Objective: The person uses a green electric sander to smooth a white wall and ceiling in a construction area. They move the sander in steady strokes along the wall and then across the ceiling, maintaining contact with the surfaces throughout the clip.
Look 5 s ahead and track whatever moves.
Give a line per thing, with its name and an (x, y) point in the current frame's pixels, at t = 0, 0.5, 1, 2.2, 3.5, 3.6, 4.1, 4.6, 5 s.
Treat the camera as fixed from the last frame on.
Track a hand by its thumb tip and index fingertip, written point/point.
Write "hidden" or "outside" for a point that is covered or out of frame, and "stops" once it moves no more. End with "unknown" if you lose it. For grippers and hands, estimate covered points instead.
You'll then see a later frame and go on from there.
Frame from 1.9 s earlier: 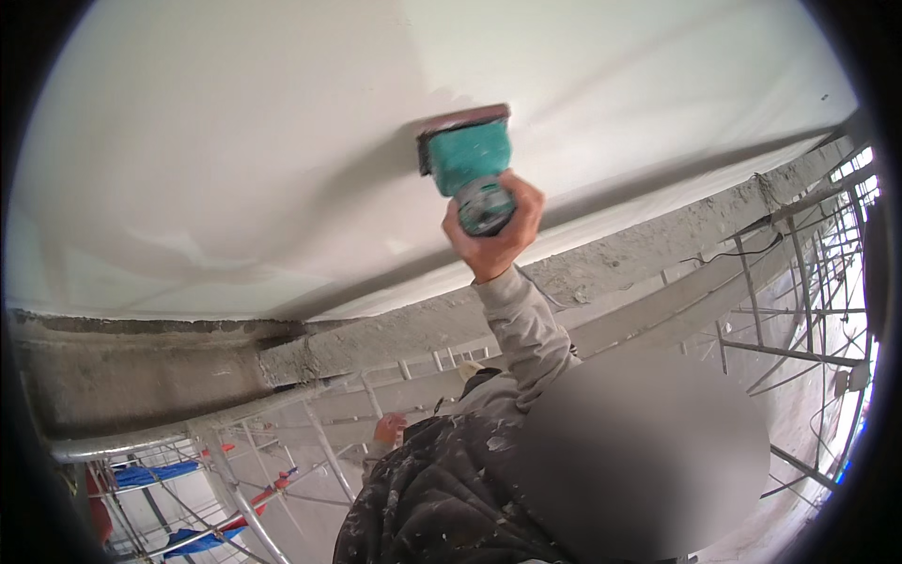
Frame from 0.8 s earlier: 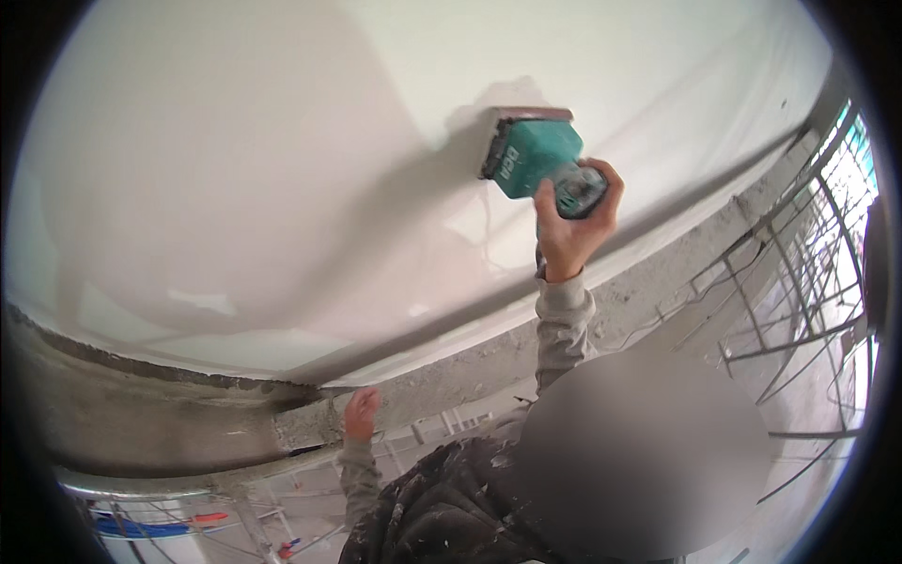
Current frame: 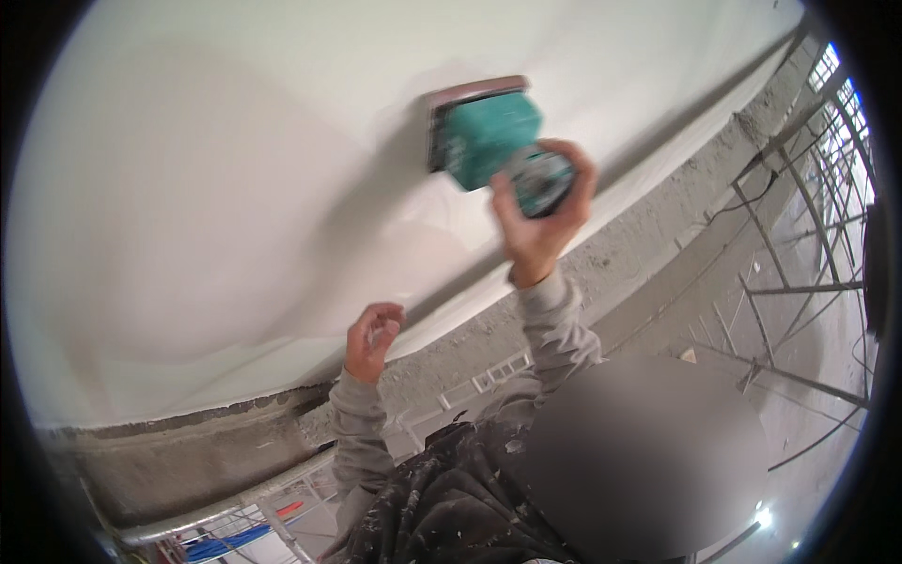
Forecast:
green electric sander: (496, 142) (511, 206) (465, 235) (493, 242) (510, 238) (508, 238) (525, 222) (531, 212) (529, 213)
left hand: (393, 321)/(397, 306) (487, 226)/(510, 226) (463, 243)/(487, 247) (178, 210)/(112, 176) (177, 198)/(106, 159) (158, 189)/(106, 155) (164, 196)/(97, 163) (153, 201)/(91, 174) (157, 214)/(90, 179)
right hand: (500, 179)/(549, 145) (513, 230)/(546, 210) (464, 270)/(496, 246) (497, 261)/(515, 254) (517, 248)/(535, 249) (515, 248)/(533, 248) (526, 237)/(550, 231) (532, 229)/(556, 223) (531, 230)/(552, 225)

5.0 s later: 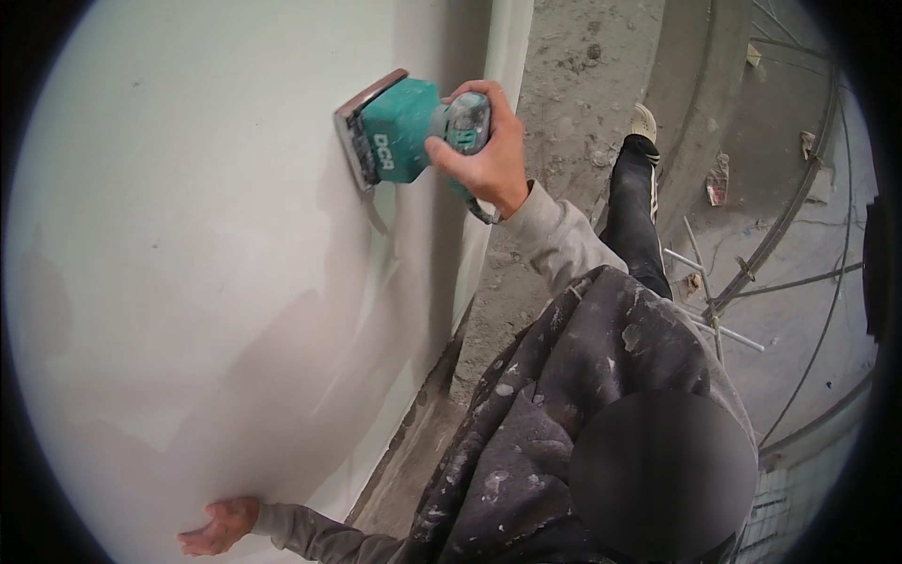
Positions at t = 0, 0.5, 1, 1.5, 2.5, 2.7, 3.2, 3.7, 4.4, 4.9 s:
green electric sander: (410, 130) (396, 153) (396, 158) (423, 137) (343, 275) (338, 249) (324, 241) (338, 262) (287, 317) (274, 344)
left hand: (203, 508)/(175, 530) (208, 512)/(178, 533) (227, 526)/outside (212, 510)/(193, 542) (263, 497)/(237, 518) (275, 494)/(253, 512) (281, 496)/(256, 513) stops
right hand: (435, 148)/(461, 102) (426, 177)/(451, 122) (424, 194)/(442, 132) (448, 167)/(472, 115) (382, 290)/(383, 247) (375, 266)/(378, 221) (365, 260)/(365, 209) (379, 271)/(378, 228) (339, 323)/(318, 301) (331, 348)/(298, 333)

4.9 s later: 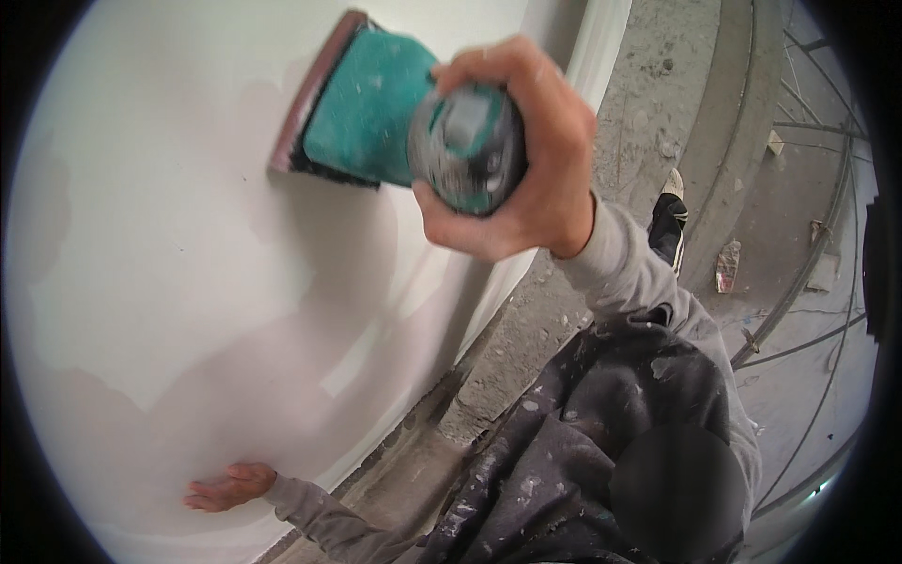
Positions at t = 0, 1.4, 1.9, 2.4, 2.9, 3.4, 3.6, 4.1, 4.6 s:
green electric sander: (390, 116) (292, 164) (285, 157) (350, 108) (346, 157) (117, 137) hidden hidden hidden
left hand: (225, 469)/(187, 483) (234, 464)/(197, 478) (243, 462)/(205, 475) (248, 464)/(213, 476) (246, 463)/(211, 477) (244, 456)/(211, 464) (246, 454)/(216, 460) (250, 458)/(222, 466) (257, 458)/(227, 467)
right hand: (446, 168)/(464, 78) (384, 237)/(340, 133) (358, 242)/(323, 141) (414, 193)/(424, 76) (406, 240)/(416, 136) (201, 215)/(100, 58) unknown

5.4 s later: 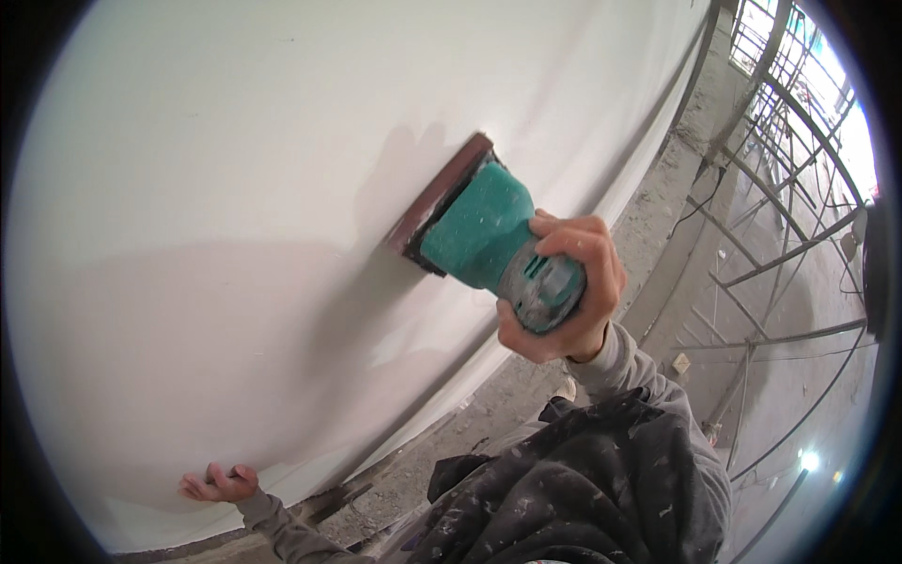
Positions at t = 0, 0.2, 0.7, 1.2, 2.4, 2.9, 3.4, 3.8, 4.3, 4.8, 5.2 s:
green electric sander: (488, 233) (478, 216) (481, 188) (394, 258) (409, 319) (424, 377) (394, 408) (437, 376) (473, 336) (472, 340) (468, 342)
left hand: (232, 467)/(204, 458) (235, 468)/(206, 460) (238, 468)/(205, 459) (235, 469)/(204, 458) (227, 465)/(202, 452) (215, 471)/(179, 465) (187, 453)/(129, 448) (186, 452)/(126, 442) (188, 453)/(130, 438) (204, 452)/(136, 434) (204, 451)/(136, 433)
right hand: (521, 286)/(552, 234) (510, 290)/(543, 232) (530, 262)/(565, 191) (447, 356)/(457, 305) (442, 373)/(464, 335) (429, 413)/(451, 389) (396, 436)/(417, 419) (442, 394)/(459, 380) (481, 350)/(496, 341) stops

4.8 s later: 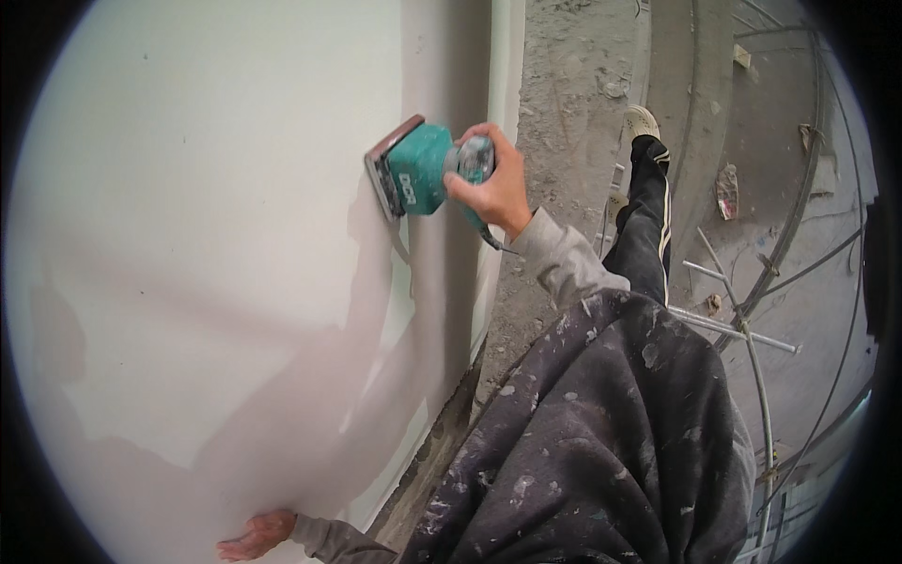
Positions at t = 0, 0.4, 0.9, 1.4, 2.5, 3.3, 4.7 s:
green electric sander: (427, 169) (424, 175) (431, 150) (429, 162) (402, 121) (389, 136) (450, 181)
right hand: (451, 174)/(468, 141) (449, 180)/(465, 144) (455, 161)/(470, 129) (454, 177)/(468, 140) (438, 139)/(453, 90) (416, 154)/(444, 84) (466, 194)/(485, 154)

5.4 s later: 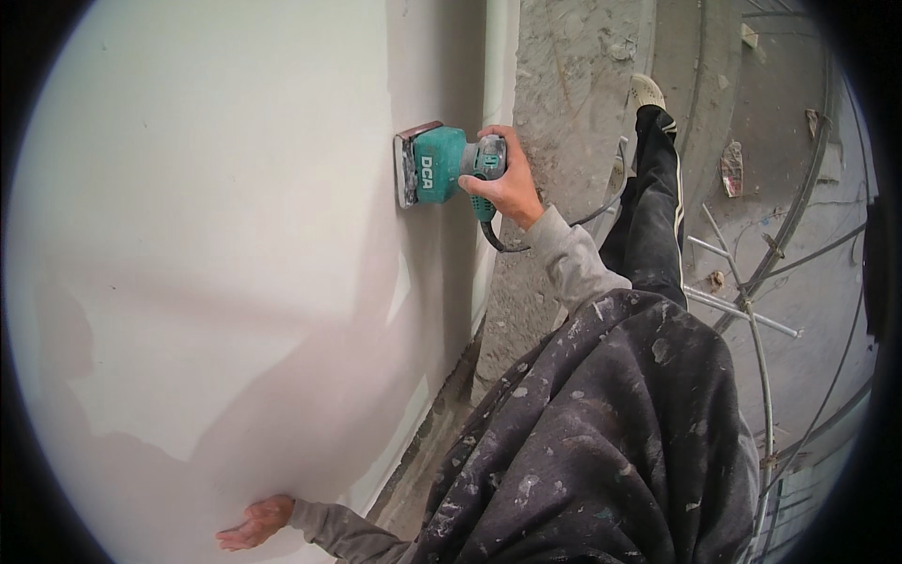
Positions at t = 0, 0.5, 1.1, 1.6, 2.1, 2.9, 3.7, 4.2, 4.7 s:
green electric sander: (447, 164) (446, 155) (439, 187) (429, 174) (406, 185) (435, 185) (410, 177) (388, 167) (367, 208)
left hand: (239, 515)/(216, 534) (240, 513)/(218, 534) (237, 511)/(214, 530) (239, 514)/(216, 536) (241, 514)/(214, 537) (252, 512)/(223, 531) (269, 510)/(242, 532) (265, 511)/(241, 541) (267, 516)/(241, 543)
right hand: (466, 178)/(485, 134) (463, 168)/(487, 126) (457, 206)/(476, 160) (449, 202)/(468, 151) (436, 218)/(452, 160) (453, 210)/(473, 161) (441, 214)/(461, 142) (425, 211)/(434, 141) (410, 270)/(413, 193)

